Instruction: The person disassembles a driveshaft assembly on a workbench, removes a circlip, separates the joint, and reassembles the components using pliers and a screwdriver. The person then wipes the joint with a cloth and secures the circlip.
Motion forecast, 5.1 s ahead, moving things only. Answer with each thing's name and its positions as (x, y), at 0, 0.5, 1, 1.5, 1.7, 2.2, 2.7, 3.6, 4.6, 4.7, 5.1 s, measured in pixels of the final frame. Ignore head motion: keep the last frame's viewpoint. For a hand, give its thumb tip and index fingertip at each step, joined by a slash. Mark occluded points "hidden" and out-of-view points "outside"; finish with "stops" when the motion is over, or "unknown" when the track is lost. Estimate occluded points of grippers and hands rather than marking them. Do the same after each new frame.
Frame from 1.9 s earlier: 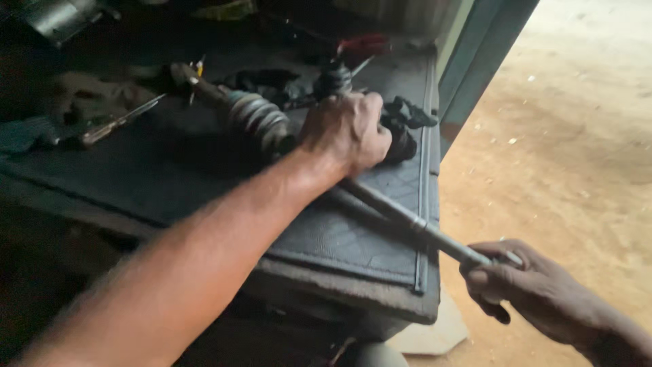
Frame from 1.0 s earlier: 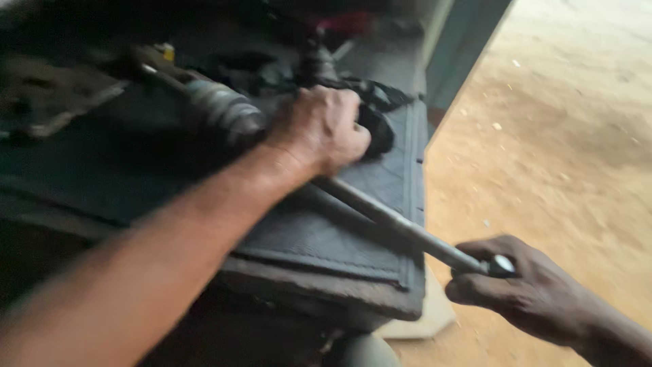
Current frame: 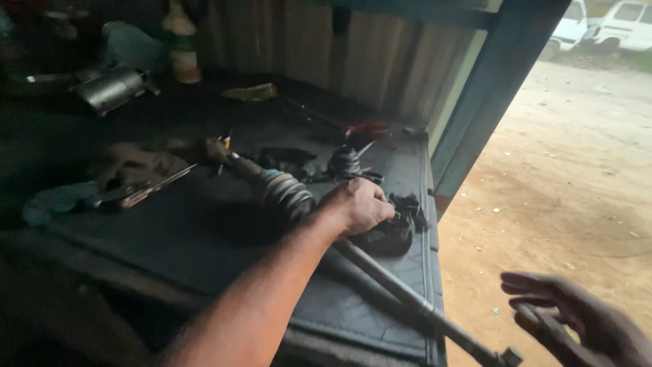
driveshaft with ribbed rubber boot: (351, 251) (351, 251) (351, 251) (351, 251) (351, 251) (345, 245) (321, 231) (319, 226) (331, 222) (339, 225) (340, 229)
three-pronged metal tripod joint: (506, 359) hidden hidden hidden hidden hidden hidden (479, 294) (496, 304) (493, 301) (484, 290)
red-handled pliers: (362, 131) (362, 131) (362, 131) (362, 131) (362, 131) (362, 131) (362, 131) (362, 131) (425, 154) (466, 175) (495, 242)
left hand: (390, 213)/(382, 210) (387, 217)/(385, 219) (397, 241)/(397, 231) (382, 179)/(390, 179) (386, 178)/(391, 180) (334, 197)/(330, 183) (308, 184)/(320, 202) (305, 196)/(311, 205) (326, 199)/(335, 202) (337, 201)/(342, 202) (338, 201)/(341, 201)
right hand: (512, 307)/(507, 282) (405, 222)/(401, 217) (410, 185)/(397, 179) (406, 197)/(402, 185) (452, 270)/(450, 250) (446, 327)/(445, 303) (417, 311)/(430, 281) (419, 175)/(422, 175) (443, 152)/(464, 159) (503, 195)/(501, 194) (469, 266)/(492, 270)

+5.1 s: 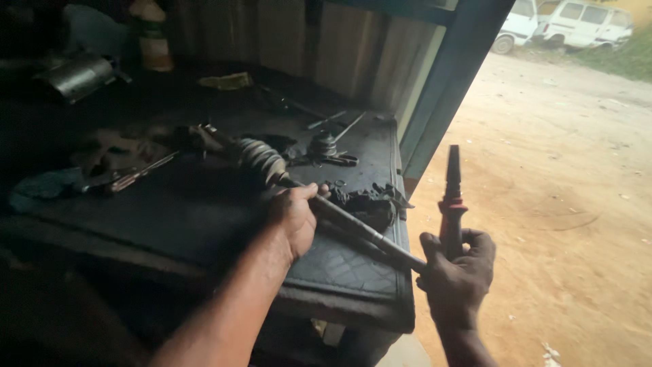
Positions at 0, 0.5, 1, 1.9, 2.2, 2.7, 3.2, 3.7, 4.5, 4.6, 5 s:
driveshaft with ribbed rubber boot: (321, 206) (294, 206) (257, 224) (285, 208) (282, 207) stops
three-pronged metal tripod joint: (444, 254) (438, 245) (433, 237) (442, 249) (445, 249) (448, 249) (449, 249) (448, 247) stops
red-handled pliers: (452, 209) (442, 188) (457, 189) (443, 336) (442, 324) (445, 311) (457, 324) (465, 322) (488, 330) (494, 339) (474, 350)
left hand: (316, 184)/(319, 184) (309, 205)/(315, 198) (366, 246)/(376, 240) (432, 248)/(434, 246) (438, 249)/(438, 245) (436, 247)/(440, 240) (437, 248)/(441, 240) (438, 246)/(436, 241) (435, 246)/(438, 247) stops
right hand: (432, 235)/(452, 237) (439, 214)/(454, 214) (443, 215)/(457, 219) (447, 344)/(460, 329) (458, 337)/(453, 321) (457, 312)/(450, 310) (470, 335)/(459, 331) (489, 326)/(471, 314) (501, 331)/(473, 321) (504, 339)/(482, 324) (499, 328)/(485, 313)

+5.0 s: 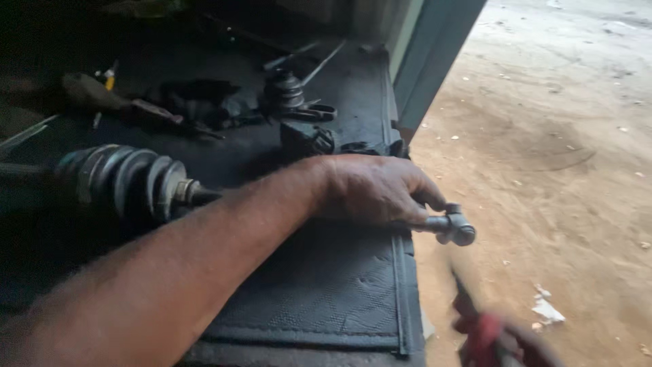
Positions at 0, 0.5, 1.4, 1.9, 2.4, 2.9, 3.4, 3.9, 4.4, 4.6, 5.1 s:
driveshaft with ribbed rubber boot: (214, 196) (219, 198) (231, 219) (224, 220) stops
three-pronged metal tripod joint: (456, 226) (458, 225) (438, 185) (436, 190) (438, 185) stops
red-handled pliers: (481, 326) (486, 322) (513, 319) (479, 284) (460, 262) (458, 248) (456, 252) (462, 266) (463, 267) (472, 260) (480, 275)
left hand: (444, 231)/(449, 226) (451, 233)/(444, 216) (437, 182)/(429, 176) (427, 208)/(437, 169) (416, 209)/(439, 168) (416, 198)/(438, 166) (417, 194)/(434, 174) (415, 195)/(437, 183) (414, 194)/(437, 191) (416, 190)/(435, 186) (446, 199)/(443, 174)
right hand: (506, 297)/(490, 278) (488, 305)/(484, 287) (502, 302)/(505, 285) (503, 289)/(507, 266) (452, 298)/(472, 252) (462, 289)/(477, 245) (460, 295)/(478, 252) (462, 286)/(470, 248) (461, 296)/(472, 254) (468, 288)/(477, 255) (485, 304)/(499, 271)

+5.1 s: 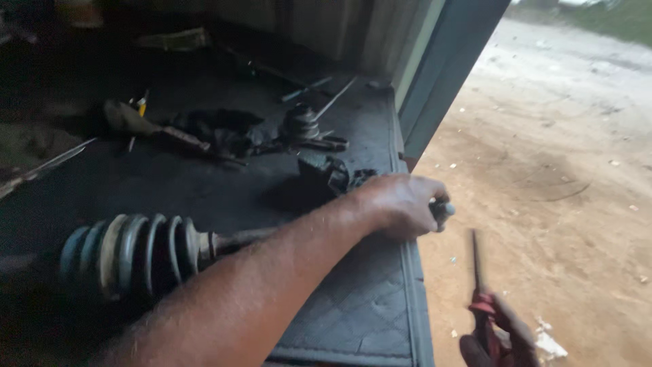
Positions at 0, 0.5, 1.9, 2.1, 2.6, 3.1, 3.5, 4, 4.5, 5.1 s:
driveshaft with ribbed rubber boot: (234, 241) (239, 240) (261, 209) (257, 206) (255, 214) (252, 217) (251, 217) (258, 220) (257, 218) (253, 215)
three-pronged metal tripod joint: (442, 212) (444, 216) (456, 243) (452, 248) (456, 242) (461, 235) (465, 228) hidden hidden hidden
red-handled pliers: (482, 304) (463, 281) (488, 348) (455, 334) (455, 324) (458, 300) (451, 305) (465, 321) (469, 309) (451, 306)
left hand: (450, 228)/(446, 204) (435, 236)/(429, 193) (476, 225)/(460, 247) (485, 240)/(460, 248) (489, 254)/(466, 243) (490, 257)/(475, 236) (494, 259)/(478, 219) (496, 259)/(475, 241) (499, 262)/(484, 239) (492, 258)/(480, 239)
right hand: (487, 334)/(500, 301) (470, 315)/(484, 274) (462, 358)/(468, 324) (445, 353)/(453, 317) (470, 356)/(473, 322) (475, 347)/(480, 297) (471, 352)/(476, 308) (480, 332)/(474, 298) (497, 343)/(488, 310) (473, 349)/(475, 302)

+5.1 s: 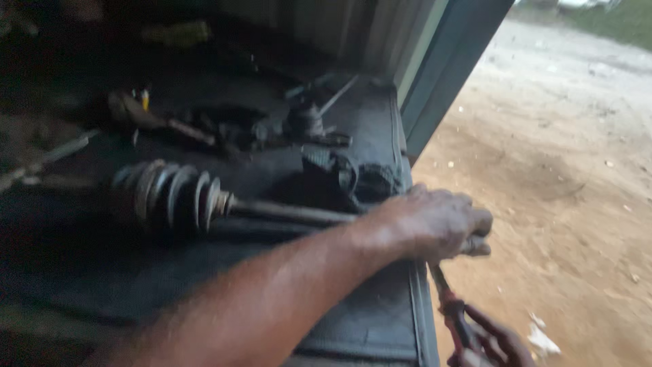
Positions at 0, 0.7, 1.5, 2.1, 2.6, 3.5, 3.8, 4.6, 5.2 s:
driveshaft with ribbed rubber boot: (260, 209) (265, 207) (172, 176) stops
three-pronged metal tripod joint: hidden hidden (363, 108) (343, 117) (327, 116) hidden hidden hidden hidden
red-handled pliers: (449, 303) (411, 147) (232, 155) stops
black wiping cloth: (351, 179) (351, 179) (351, 179) (347, 154) (327, 143) (328, 151) (324, 146) (322, 151) (325, 159)
left hand: (492, 255)/(481, 236) (489, 233)/(494, 211) (361, 90)/(377, 100) (335, 94)/(344, 102) (323, 100)/(329, 117) (345, 112)/(352, 117) (331, 101)/(337, 106) (344, 107)/(345, 110) (360, 112)/(358, 106)
right hand: (471, 345)/(473, 299) (437, 193)/(431, 162) (393, 168)/(387, 147) (376, 121)/(384, 120) (354, 126)/(361, 108) (350, 129)/(356, 128) (342, 140)/(337, 122) (352, 130)/(352, 122) (359, 130)/(364, 122)

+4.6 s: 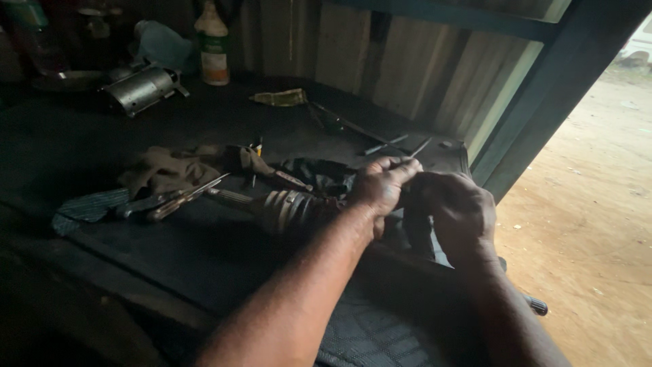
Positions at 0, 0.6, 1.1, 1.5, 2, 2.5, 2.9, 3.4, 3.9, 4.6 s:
three-pronged metal tripod joint: hidden hidden (434, 185) (434, 186) (434, 187) (435, 188) (424, 185) (416, 190) (419, 186) (420, 179)
black wiping cloth: (416, 212) (417, 217) (415, 212) (415, 217) (407, 200) (402, 165) (399, 159) (397, 161) (397, 158) (392, 162)
left hand: (419, 167)/(419, 169) (434, 173)/(431, 167) (425, 175)/(423, 161) (426, 177)/(419, 180) (394, 136)/(393, 144) (422, 168)/(413, 168) (425, 166)/(418, 169) (421, 167)/(416, 174) (420, 163)/(418, 175) (412, 166)/(405, 184)
right hand: (426, 189)/(426, 181) (433, 189)/(436, 182) (418, 195)/(431, 168) (417, 193)/(420, 181) (400, 205)/(401, 203) (415, 189)/(438, 171) (444, 172)/(427, 173) (435, 176)/(412, 191) (434, 176)/(417, 199) (421, 185)/(413, 194)

